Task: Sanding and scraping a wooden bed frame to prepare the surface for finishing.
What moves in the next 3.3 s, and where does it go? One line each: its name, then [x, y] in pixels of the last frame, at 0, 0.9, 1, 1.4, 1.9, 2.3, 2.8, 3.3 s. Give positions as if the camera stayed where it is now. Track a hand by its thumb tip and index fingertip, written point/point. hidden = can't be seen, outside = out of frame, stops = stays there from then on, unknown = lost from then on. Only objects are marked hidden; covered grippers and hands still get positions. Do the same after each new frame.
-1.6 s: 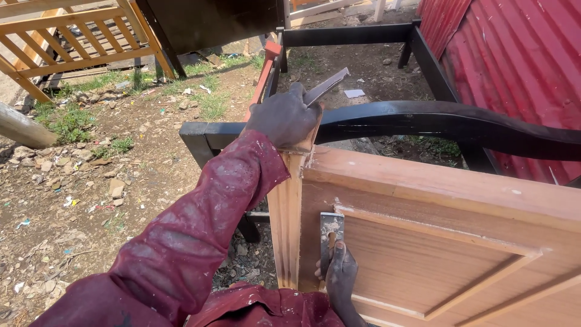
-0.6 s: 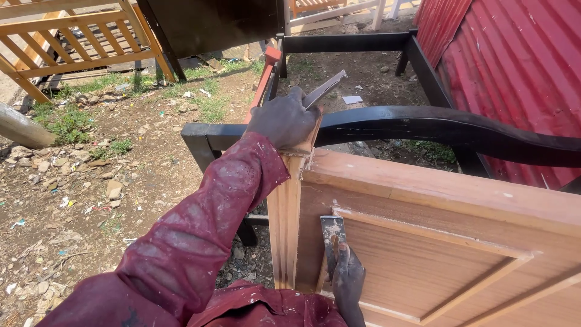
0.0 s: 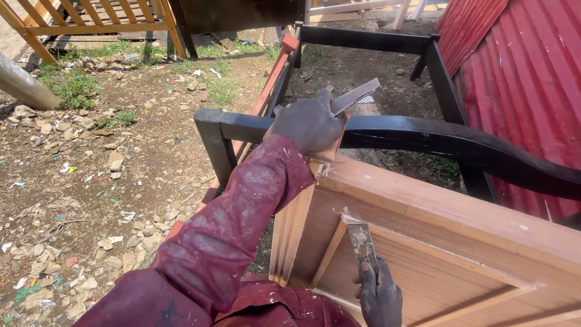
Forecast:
flat metal scraper blade: [363, 249] [369, 240] [369, 237] [366, 236] [366, 235] [354, 255] [373, 243] [352, 231]
left hand: [348, 113]/[329, 93] [350, 108]/[330, 105] [350, 105]/[329, 105] [350, 107]/[329, 103] [352, 109]/[330, 105] stops
right hand: [366, 263]/[361, 258] [384, 259]/[377, 248] [385, 257]/[377, 245] [382, 254]/[376, 242] [381, 256]/[375, 239] [368, 267]/[360, 267] [385, 262]/[380, 265] [356, 242]/[348, 243]

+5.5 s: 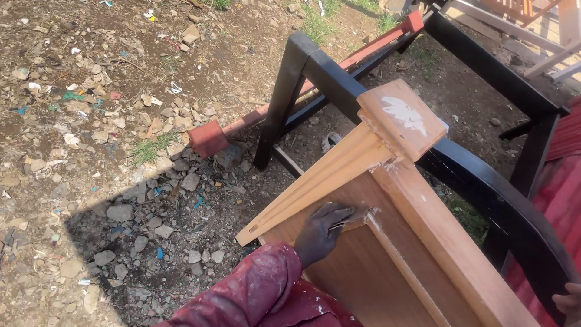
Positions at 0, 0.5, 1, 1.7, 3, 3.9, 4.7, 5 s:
flat metal scraper blade: hidden [549, 240] [530, 233] [478, 228] [484, 230] [484, 232] [486, 235] [489, 238]
folded piece of sandpaper: [343, 221] [365, 211] [356, 237] [374, 216] [383, 216] [379, 214] [374, 205] [372, 207]
left hand: [341, 222]/[352, 210] [354, 214]/[371, 210] [351, 244]/[357, 223] [379, 225]/[361, 206] [394, 231]/[376, 211] [391, 235]/[373, 213] [378, 217]/[360, 198] [379, 220]/[361, 200]
right hand: outside/[568, 284] [544, 262]/[553, 240] [523, 255]/[528, 234] [490, 249]/[477, 225] [494, 246]/[479, 217] [496, 251]/[482, 222] [494, 252]/[480, 222] [500, 253]/[485, 221]

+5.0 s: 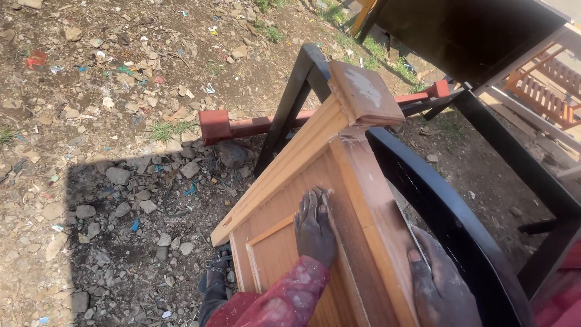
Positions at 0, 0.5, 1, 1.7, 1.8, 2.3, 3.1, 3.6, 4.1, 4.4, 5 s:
flat metal scraper blade: [413, 236] [411, 237] [412, 229] [414, 240] [413, 233] [409, 237] [406, 240] [404, 232] [404, 229] stops
folded piece of sandpaper: [320, 198] [320, 206] [319, 202] [316, 205] [314, 198] [305, 202] [303, 216] [305, 210] [311, 231] [304, 228] [301, 213]
left hand: [319, 208]/[313, 192] [325, 226]/[320, 206] [320, 216]/[316, 196] [299, 226]/[314, 195] [296, 213]/[316, 191] [290, 198]/[310, 201] [294, 211]/[314, 212] [294, 207]/[312, 206] [304, 220]/[318, 224] [293, 221]/[313, 220] [295, 210]/[310, 210]
right hand: [417, 248]/[416, 222] [412, 253]/[412, 227] [412, 248]/[413, 225] [414, 249]/[410, 223] [415, 248]/[414, 224] [413, 250]/[409, 227] [406, 249]/[405, 228] [402, 242]/[408, 226] [402, 234]/[405, 222] stops

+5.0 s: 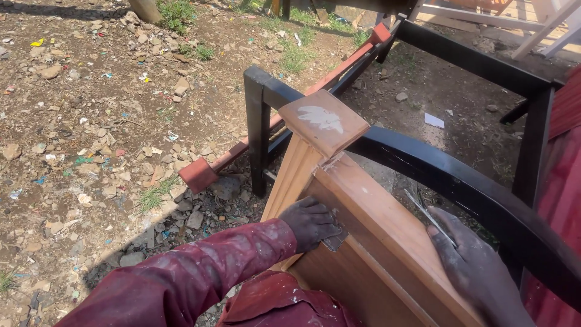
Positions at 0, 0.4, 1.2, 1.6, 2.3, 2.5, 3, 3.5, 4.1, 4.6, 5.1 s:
folded piece of sandpaper: [334, 237] [333, 236] [350, 252] [334, 229] [336, 234] [350, 251] [346, 266] [349, 255] [332, 238] [290, 218] [319, 215]
left hand: [327, 237]/[340, 231] [321, 234]/[336, 227] [337, 244]/[350, 244] [328, 229]/[338, 226] [329, 227]/[337, 226] [343, 244]/[345, 245] [340, 263]/[343, 263] [347, 249]/[356, 244] [320, 238]/[338, 231] [303, 220]/[303, 209] [319, 213]/[331, 210]

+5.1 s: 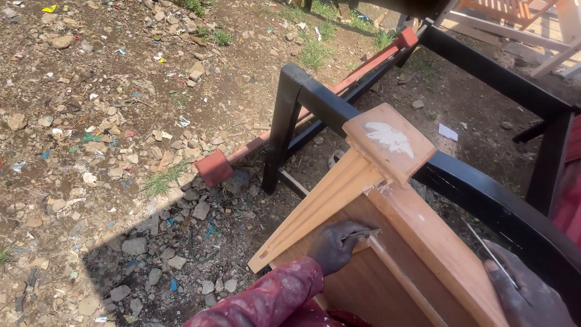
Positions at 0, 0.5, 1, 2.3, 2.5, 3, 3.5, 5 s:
flat metal scraper blade: [491, 254] [502, 241] [379, 269] [326, 254] [326, 255] [326, 257] [327, 257] [332, 282]
folded piece of sandpaper: [361, 234] [335, 242] [317, 240] [387, 189] [387, 192] [383, 192] [383, 194] [388, 192]
left hand: [362, 233]/[374, 231] [340, 249]/[346, 247] [316, 233]/[310, 232] [430, 185]/[421, 176] [430, 187]/[422, 176] [430, 187]/[412, 175] [430, 189]/[418, 178] [445, 182]/[424, 170]
right hand: [492, 258]/[486, 240] [504, 258]/[509, 235] [398, 275]/[360, 254] [322, 245]/[316, 257] [323, 247]/[317, 257] [323, 248]/[317, 260] [322, 250]/[317, 260] [335, 276]/[316, 277]

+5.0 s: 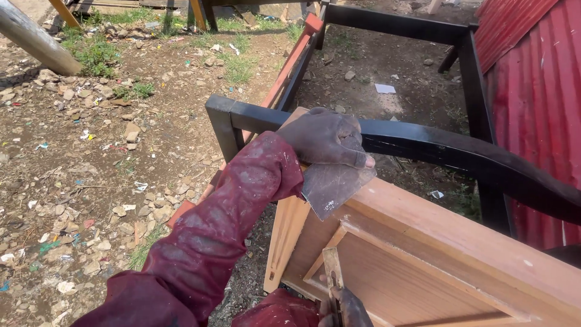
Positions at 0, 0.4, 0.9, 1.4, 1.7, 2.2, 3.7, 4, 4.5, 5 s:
flat metal scraper blade: [333, 277] [334, 264] [317, 243] [316, 242] [316, 240] [319, 240] [314, 246] [311, 241] [316, 243] [326, 250]
folded piece of sandpaper: [334, 186] [333, 184] [324, 184] [323, 186] [322, 187] [318, 181] [317, 182] [319, 184] [312, 176] [312, 179]
left hand: [369, 162]/[355, 153] [369, 160]/[357, 140] [351, 170]/[337, 163] [349, 170]/[335, 167] [347, 165]/[336, 163] [348, 163]/[330, 157] [345, 163]/[329, 157] [346, 161]/[335, 160] [344, 161]/[325, 155] [344, 163]/[324, 153]
right hand: [332, 271]/[318, 278] [335, 280]/[329, 267] [314, 255]/[294, 263] [312, 254]/[296, 257] [314, 251]/[300, 252] [322, 240]/[312, 244] [318, 252]/[301, 261] [310, 246]/[310, 239] [322, 243]/[312, 243] [327, 245]/[314, 258]

